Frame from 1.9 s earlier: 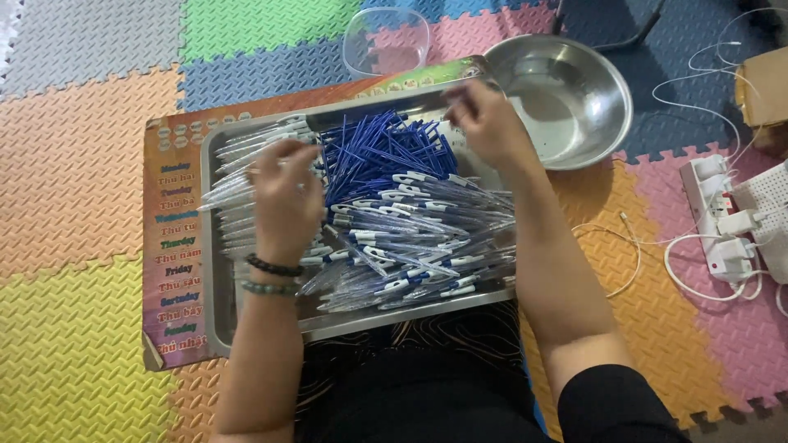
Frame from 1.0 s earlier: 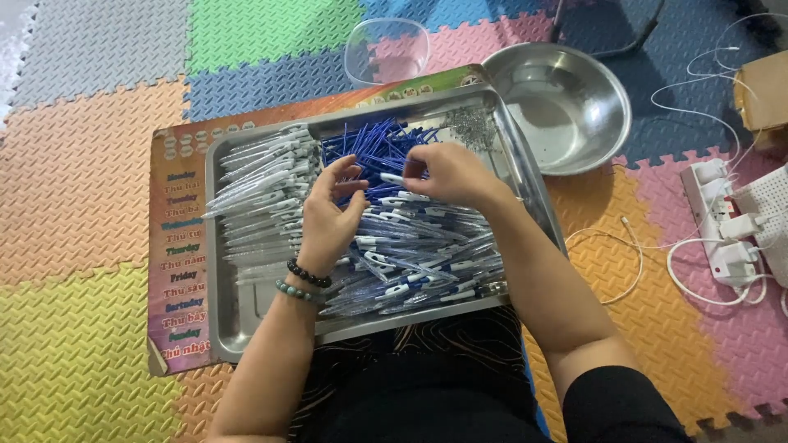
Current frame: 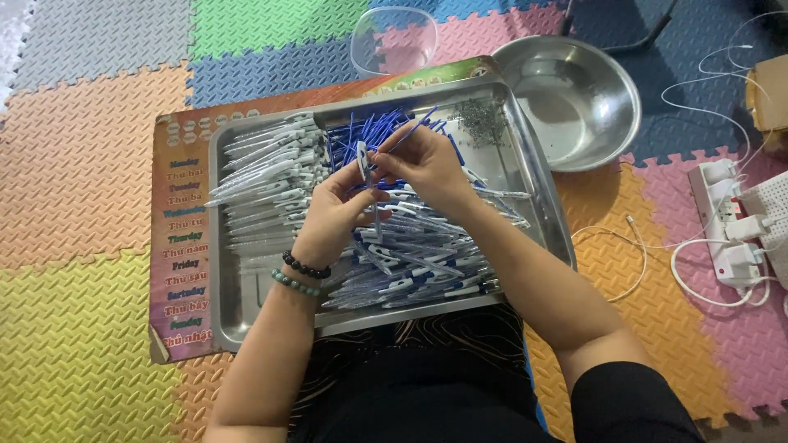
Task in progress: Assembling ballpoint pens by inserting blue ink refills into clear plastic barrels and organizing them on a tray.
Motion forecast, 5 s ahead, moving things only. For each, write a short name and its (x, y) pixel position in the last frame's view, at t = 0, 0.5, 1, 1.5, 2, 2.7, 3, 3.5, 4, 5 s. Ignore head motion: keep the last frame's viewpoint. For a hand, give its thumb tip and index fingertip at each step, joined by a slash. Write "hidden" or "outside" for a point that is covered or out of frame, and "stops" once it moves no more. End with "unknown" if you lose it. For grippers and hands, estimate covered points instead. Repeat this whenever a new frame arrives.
clear pen barrel with white clip: (371, 188) (374, 189) (373, 190) (380, 198) (385, 206) (382, 229) (377, 226) (377, 220) (372, 217) (332, 185)
blue ink refill: (411, 130) (410, 144) (404, 150) (421, 134) (437, 132) (464, 121) (453, 127) (386, 162) (403, 157) (390, 164)
left hand: (380, 190)/(374, 157) (382, 190)/(374, 155) (378, 188)/(372, 155) (384, 195)/(385, 170) (389, 203)/(392, 179) (386, 221)/(392, 173) (379, 216)/(381, 169) (381, 209)/(380, 163) (377, 204)/(373, 169) (334, 176)/(357, 165)
right hand: (377, 162)/(380, 153) (374, 166)/(379, 158) (373, 172)/(378, 164) (388, 142)/(386, 148) (395, 134)/(393, 146) (421, 111)/(418, 124) (416, 124)/(423, 139) (389, 142)/(386, 164) (415, 132)/(407, 142) (405, 142)/(402, 153)

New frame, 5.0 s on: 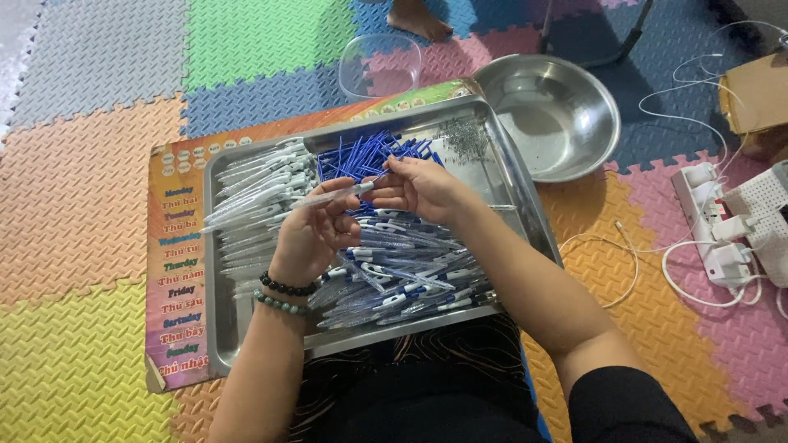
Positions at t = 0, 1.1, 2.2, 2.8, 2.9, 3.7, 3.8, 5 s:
clear pen barrel with white clip: (323, 199) (324, 207) (238, 182) hidden hidden hidden hidden hidden
clear pen barrel with white clip: hidden hidden hidden hidden hidden (373, 170) (359, 176) (359, 197)
blue ink refill: (379, 177) (406, 146) hidden (460, 118) (445, 126) hidden hidden (398, 162)
left hand: (324, 191)/(346, 179) (322, 188)/(336, 183) (247, 197)/(254, 178) (322, 182)/(326, 169) (352, 196)/(354, 184) (387, 209)/(380, 183) (374, 201)/(367, 182) (363, 195)/(351, 164)
right hand: (393, 156)/(390, 166) (389, 164)/(386, 154) (356, 194)/(358, 185) (469, 126)/(469, 129) (457, 135)/(452, 142) (368, 178)/(383, 170) (346, 175)/(356, 172) (364, 181)/(368, 172)

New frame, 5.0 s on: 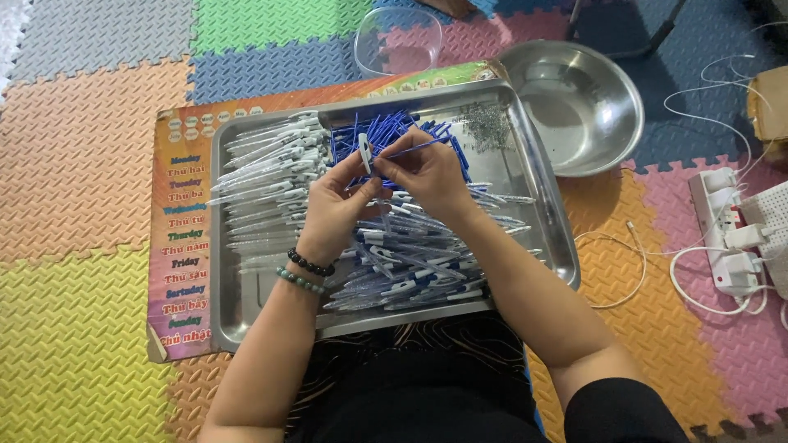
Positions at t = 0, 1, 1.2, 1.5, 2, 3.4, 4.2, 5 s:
clear pen barrel with white clip: (373, 182) (388, 202) (392, 206) (394, 212) (391, 230) (367, 213) (337, 196) (258, 154)
blue ink refill: (416, 148) (433, 137) (437, 135) (448, 127) (472, 117) (396, 160) (402, 158) (538, 80)
left hand: (377, 180)/(366, 147) (393, 197)/(389, 166) (396, 204)/(394, 171) (396, 210)/(399, 176) (397, 227)/(402, 173) (371, 195)/(378, 174) (348, 176)/(358, 173) (269, 159)/(271, 151)
right hand: (379, 166)/(384, 156) (393, 137)/(393, 150) (396, 143)/(402, 152) (408, 127)/(405, 135) (436, 103)/(432, 112) (409, 135)/(405, 147) (416, 138)/(414, 149) (520, 84)/(510, 92)

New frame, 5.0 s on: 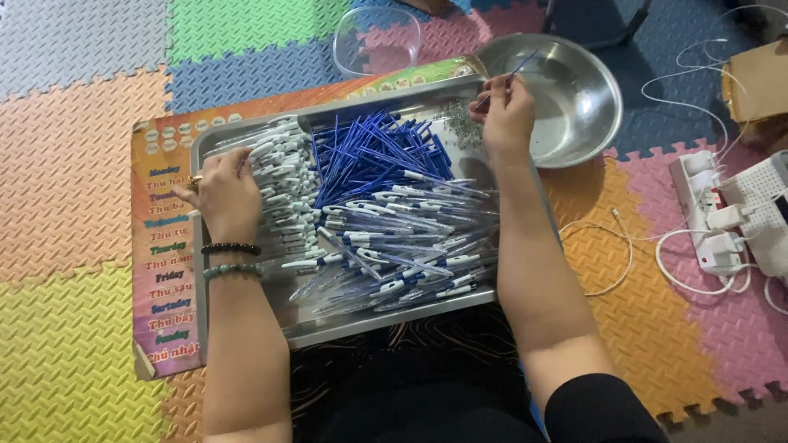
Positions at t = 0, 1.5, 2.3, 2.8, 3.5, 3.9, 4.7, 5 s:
clear pen barrel with white clip: hidden (365, 182) (358, 183) (359, 185) (358, 185) (374, 201) (373, 220) (359, 211)
blue ink refill: (513, 71) (394, 134) (393, 134) (396, 138) (380, 160) (402, 121) (430, 118) (410, 132)
left hand: (248, 162)/(250, 154) (364, 186)/(351, 147) (360, 186)/(346, 153) (361, 187)/(346, 155) (363, 186)/(346, 156) (377, 204)/(369, 169) (376, 220)/(377, 178) (362, 204)/(366, 168)
right hand: (496, 76)/(488, 84) (377, 134)/(366, 143) (375, 146)/(385, 137) (363, 161)/(370, 149) (357, 170)/(362, 162) (371, 135)/(373, 148) (405, 111)/(405, 124) (385, 135)/(391, 122)

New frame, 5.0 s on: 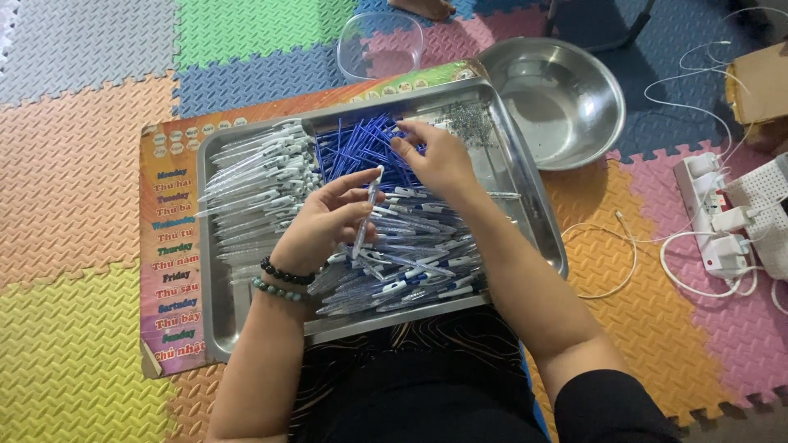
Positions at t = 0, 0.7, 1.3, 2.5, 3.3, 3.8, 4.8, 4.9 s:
clear pen barrel with white clip: (367, 213) (335, 198) (329, 200) (237, 141) hidden hidden hidden hidden
clear pen barrel with white clip: hidden hidden hidden hidden hidden (417, 191) (368, 189) (370, 190)
blue ink refill: (417, 137) (374, 167) (380, 160) (491, 102) hidden hidden (403, 134) (403, 133)
left hand: (370, 206)/(374, 171) (340, 178)/(351, 169) (335, 177)/(348, 170) (236, 153)/(233, 144) (283, 173)/(269, 160) (271, 174)/(271, 141) (373, 193)/(361, 160) (377, 194)/(363, 162)
right hand: (393, 139)/(398, 127) (385, 150)/(375, 153) (395, 141)/(386, 147) (497, 90)/(483, 98) (414, 173)/(407, 169) (405, 194)/(410, 183) (378, 153)/(380, 148) (375, 155)/(379, 148)

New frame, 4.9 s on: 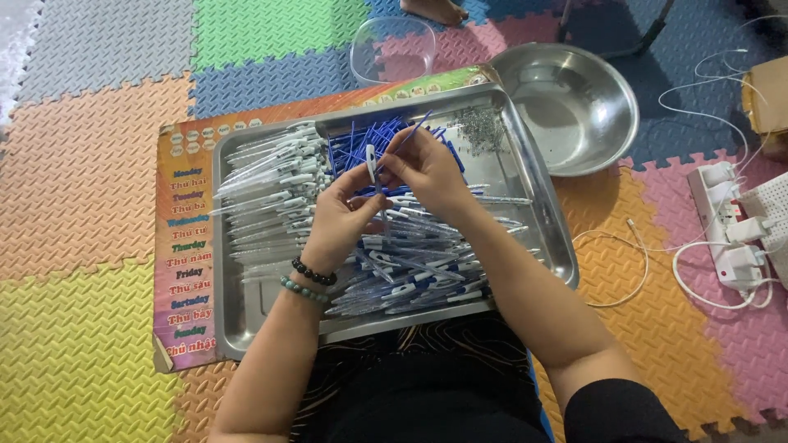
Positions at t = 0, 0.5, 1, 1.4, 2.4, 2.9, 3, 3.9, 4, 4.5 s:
clear pen barrel with white clip: (378, 191) (376, 192) (378, 192) (381, 190) (399, 211) (396, 216) (397, 218) (393, 230) stops
blue ink refill: (411, 134) (404, 149) (408, 152) (427, 142) (435, 126) (428, 135) (430, 133) (421, 142) stops
left hand: (384, 195)/(371, 163) (383, 196)/(369, 164) (385, 195)/(370, 165) (388, 199)/(375, 168) (401, 222)/(397, 173) (400, 225)/(399, 179) (402, 227)/(398, 179) (398, 212)/(390, 179) stops
right hand: (384, 156)/(388, 149) (380, 170)/(388, 157) (382, 176)/(388, 162) (392, 166)/(393, 151) (397, 147)/(413, 158) (401, 154)/(399, 162) (398, 156)/(405, 165) (392, 157)/(399, 169) (390, 157)/(398, 168) (386, 162)/(397, 171)

